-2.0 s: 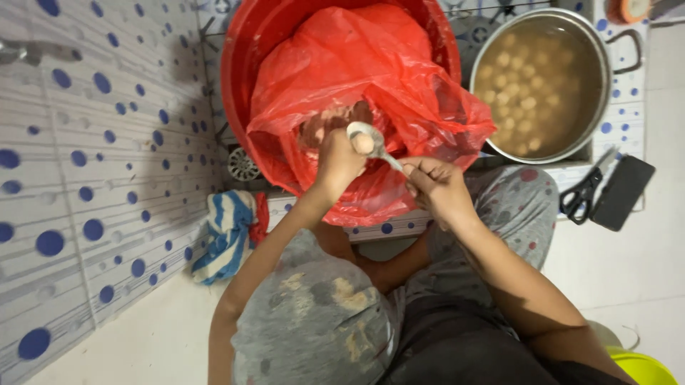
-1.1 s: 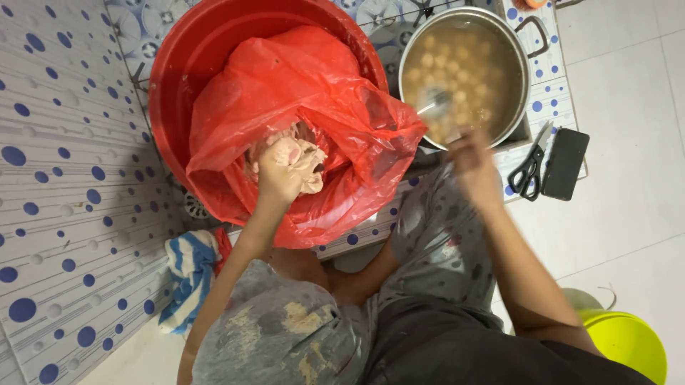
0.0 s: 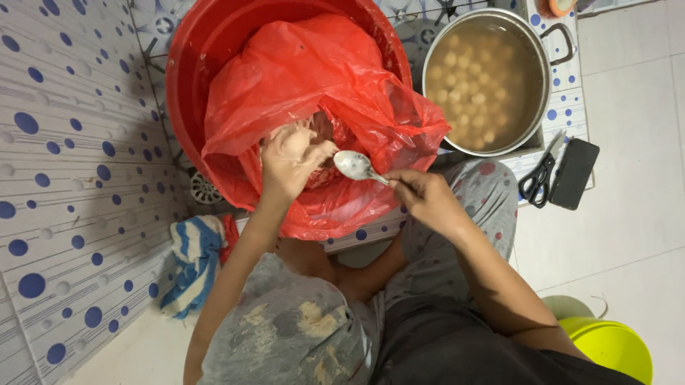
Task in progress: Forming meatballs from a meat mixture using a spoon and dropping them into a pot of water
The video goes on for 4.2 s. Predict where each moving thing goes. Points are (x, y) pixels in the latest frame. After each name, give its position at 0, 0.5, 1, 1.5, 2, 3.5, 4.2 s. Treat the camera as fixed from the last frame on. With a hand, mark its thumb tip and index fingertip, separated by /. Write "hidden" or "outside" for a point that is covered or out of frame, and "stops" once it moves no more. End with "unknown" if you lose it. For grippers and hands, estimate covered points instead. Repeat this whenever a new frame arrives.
metal spoon: (367, 172) (372, 164) (382, 156) (387, 153) (388, 150) (459, 125) (386, 154)
pink meatball: (296, 142) (309, 152) (305, 152) (302, 152) (297, 152) (446, 109) hidden
left hand: (329, 146)/(313, 137) (337, 158)/(331, 150) (339, 149)/(334, 141) (325, 153)/(315, 154) (334, 153)/(318, 155) (330, 157)/(323, 160) (331, 147)/(318, 159)
right hand: (392, 185)/(382, 180) (397, 177)/(387, 172) (406, 172)/(399, 167) (411, 169)/(403, 165) (412, 166)/(403, 161) (475, 140)/(468, 141) (410, 171)/(405, 178)

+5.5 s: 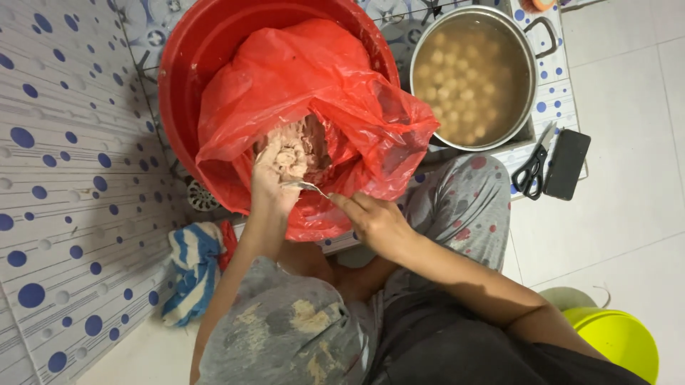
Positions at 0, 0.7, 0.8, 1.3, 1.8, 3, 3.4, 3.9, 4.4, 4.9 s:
metal spoon: (309, 187) (373, 136) (377, 133) (379, 132) (382, 130) (385, 128) (385, 125) (335, 138) (327, 161) (450, 80)
pink meatball: hidden (291, 153) (291, 154) (293, 158) hidden hidden (286, 151) (306, 151) (310, 156) (436, 67)
left hand: (283, 135)/(285, 139) (323, 152)/(301, 155) (318, 147)/(305, 145) (318, 156)/(307, 168) (324, 155)/(315, 137) (319, 145)/(312, 136) (312, 155)/(303, 152) (337, 156)/(319, 143) (316, 161)/(312, 163) (316, 160)/(306, 163)
right hand: (349, 209)/(335, 201) (394, 160)/(385, 149) (398, 158)/(388, 147) (400, 155)/(391, 146) (402, 154)/(394, 145) (406, 152)/(398, 143) (407, 149)/(397, 139) (369, 164)/(354, 155) (352, 174)/(341, 171) (461, 96)/(456, 90)

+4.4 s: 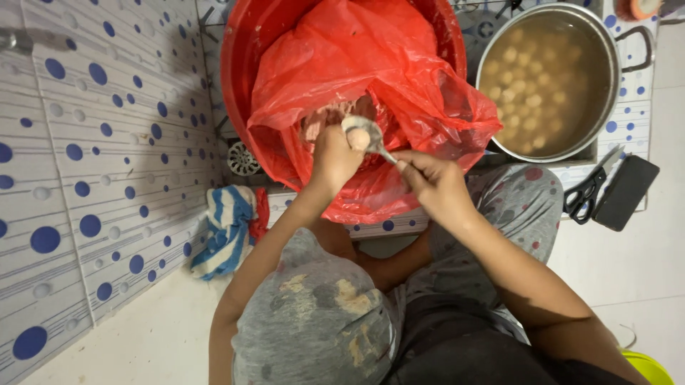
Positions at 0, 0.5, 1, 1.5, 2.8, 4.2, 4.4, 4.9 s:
metal spoon: (378, 147) (518, 82) (444, 114) (397, 167) (433, 125) (377, 135) (373, 143) (448, 136)
pink meatball: (359, 139) (506, 66) hidden hidden hidden hidden hidden hidden
pink meatball: hidden hidden hidden hidden (337, 137) (348, 140) (347, 140) (432, 121)
left hand: (362, 145)/(357, 146) (359, 144)/(349, 146) (371, 115)/(355, 129) (390, 148)/(379, 141) (366, 140)/(354, 146) (374, 144)/(363, 141) (372, 143)/(361, 148) (352, 150)/(352, 131)
right hand: (402, 164)/(391, 159) (528, 102)/(522, 94) (465, 150)/(467, 146) (411, 166)/(401, 166) (458, 148)/(453, 139) (415, 171)/(399, 159) (406, 176)/(392, 165) (464, 161)/(459, 168)

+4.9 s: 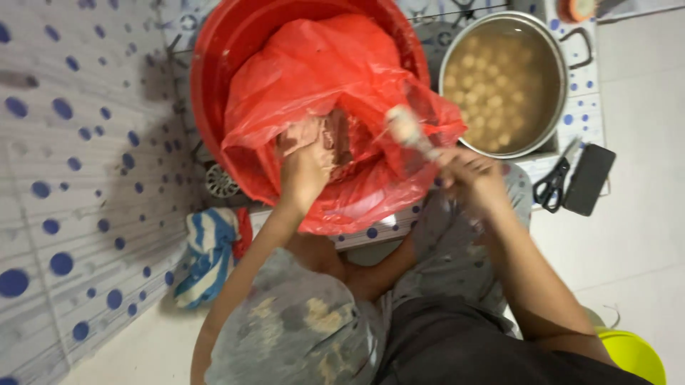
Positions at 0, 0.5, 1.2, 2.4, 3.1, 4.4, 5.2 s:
metal spoon: (417, 140) (544, 113) (357, 174) (376, 133) (392, 127) (390, 129) (349, 165)
pink meatball: (401, 127) (534, 107) hidden hidden hidden hidden hidden
left hand: (328, 162)/(327, 144) (328, 161)/(319, 168) (355, 152)/(353, 148) (338, 143)/(331, 142) (338, 152)/(338, 138) (342, 148)/(338, 148) (333, 162)/(335, 162)
right hand: (436, 163)/(432, 169) (552, 132)/(548, 120) (372, 176)/(362, 176) (401, 158)/(391, 150) (417, 149)/(408, 140) (417, 150)/(409, 141) (374, 181)/(364, 179)

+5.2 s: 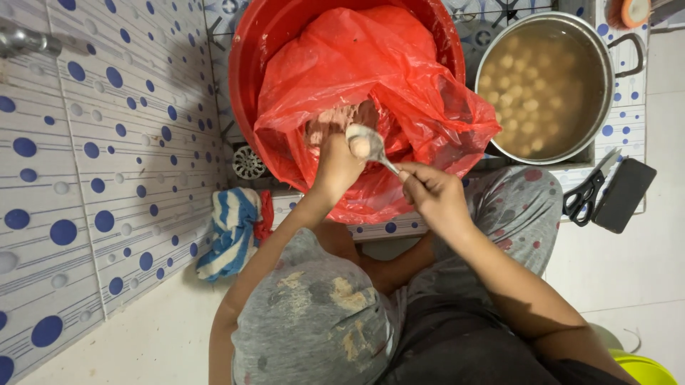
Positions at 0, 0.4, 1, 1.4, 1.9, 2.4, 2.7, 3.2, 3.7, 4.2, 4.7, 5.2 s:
metal spoon: (379, 155) (495, 105) (548, 53) (514, 70) (356, 148) (360, 149) (393, 129) (405, 121) (371, 142) (383, 127) (376, 139) (417, 93)
pink meatball: (360, 148) (483, 89) hidden hidden hidden hidden hidden hidden hidden hidden hidden hidden
left hand: (361, 153)/(363, 153) (371, 150)/(350, 141) (363, 159)/(355, 149) (346, 118)/(362, 115) (302, 111)/(353, 104) (303, 108)/(356, 99) (354, 131)/(356, 108) (348, 153)/(365, 129) (358, 166)/(358, 152) (359, 157)/(381, 148) (367, 156)/(392, 153) (361, 146)/(363, 108)
right hand: (403, 174)/(393, 170) (511, 126)/(506, 141) (556, 71)/(546, 68) (525, 98)/(511, 110) (375, 182)/(357, 162) (376, 172)/(364, 163) (412, 148)/(402, 143) (430, 145)/(420, 137) (400, 151)/(391, 146) (409, 133)/(402, 129) (405, 144)/(397, 141) (432, 124)/(424, 122)

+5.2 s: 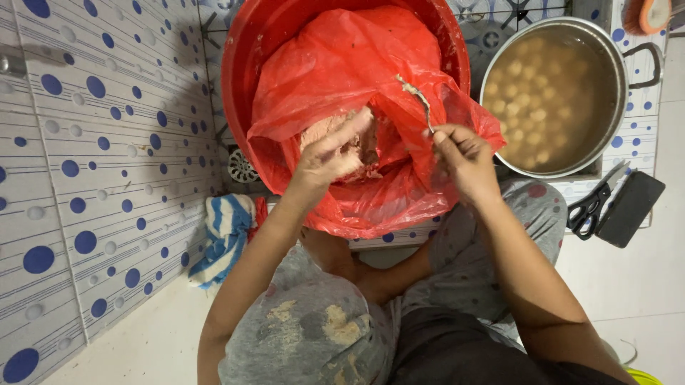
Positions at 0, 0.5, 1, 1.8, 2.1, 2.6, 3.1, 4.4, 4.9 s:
metal spoon: (422, 103) (380, 149) (397, 137) (378, 158) (392, 146) (372, 160) (367, 168) (358, 181) (368, 190)
left hand: (360, 160)/(363, 119) (333, 138)/(332, 104) (313, 139)/(326, 97) (354, 156)/(358, 114) (361, 182)/(361, 136) (300, 118)/(310, 91) (310, 102)/(318, 97) (279, 117)/(319, 91) (274, 155)/(340, 104)
right hand: (436, 135)/(428, 133) (407, 166)/(398, 167) (422, 155)/(415, 172) (399, 173)/(393, 172) (420, 168)/(409, 169) (396, 179)/(387, 177) (400, 191)/(386, 183) (375, 207)/(366, 198) (395, 204)/(383, 199)

